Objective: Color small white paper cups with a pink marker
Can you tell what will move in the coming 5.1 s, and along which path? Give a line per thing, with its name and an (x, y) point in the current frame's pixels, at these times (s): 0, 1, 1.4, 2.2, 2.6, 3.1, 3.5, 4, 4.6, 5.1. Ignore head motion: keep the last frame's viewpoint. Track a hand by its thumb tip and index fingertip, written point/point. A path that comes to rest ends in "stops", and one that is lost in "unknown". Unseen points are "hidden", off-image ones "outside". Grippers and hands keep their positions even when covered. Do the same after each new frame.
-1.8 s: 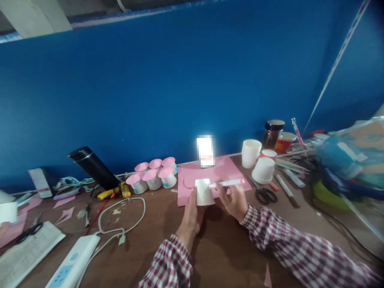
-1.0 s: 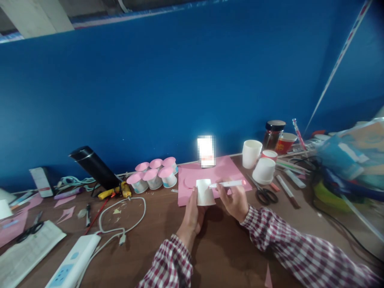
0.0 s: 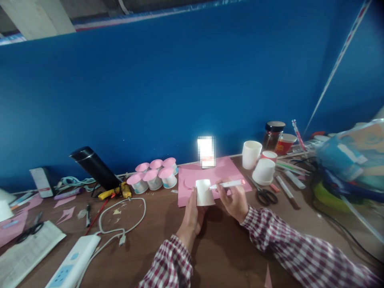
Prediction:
pink marker with white barrel: (227, 184) (224, 190) (224, 191) (223, 190) stops

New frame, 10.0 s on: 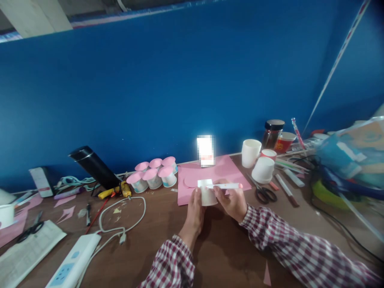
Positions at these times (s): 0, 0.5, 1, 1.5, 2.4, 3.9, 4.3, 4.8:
left hand: (199, 189)/(208, 185) (200, 189)/(208, 185) (197, 187)/(206, 186) (198, 188)/(207, 185) (193, 185)/(203, 182) stops

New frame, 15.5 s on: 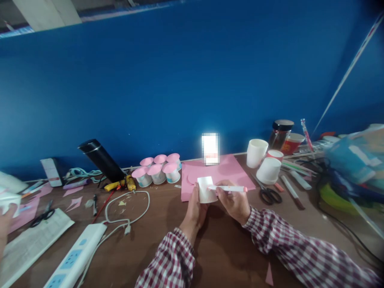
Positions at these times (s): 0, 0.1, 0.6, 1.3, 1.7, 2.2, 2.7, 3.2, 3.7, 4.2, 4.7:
right hand: (218, 188)/(216, 188) (218, 187)/(215, 188) (218, 187)/(215, 186) (218, 187)/(216, 187) (217, 188)/(215, 186) (217, 188)/(215, 188) (217, 189)/(216, 190) (224, 182)/(220, 180) (222, 185)/(219, 183) (218, 187)/(215, 186) (217, 187)/(215, 186)

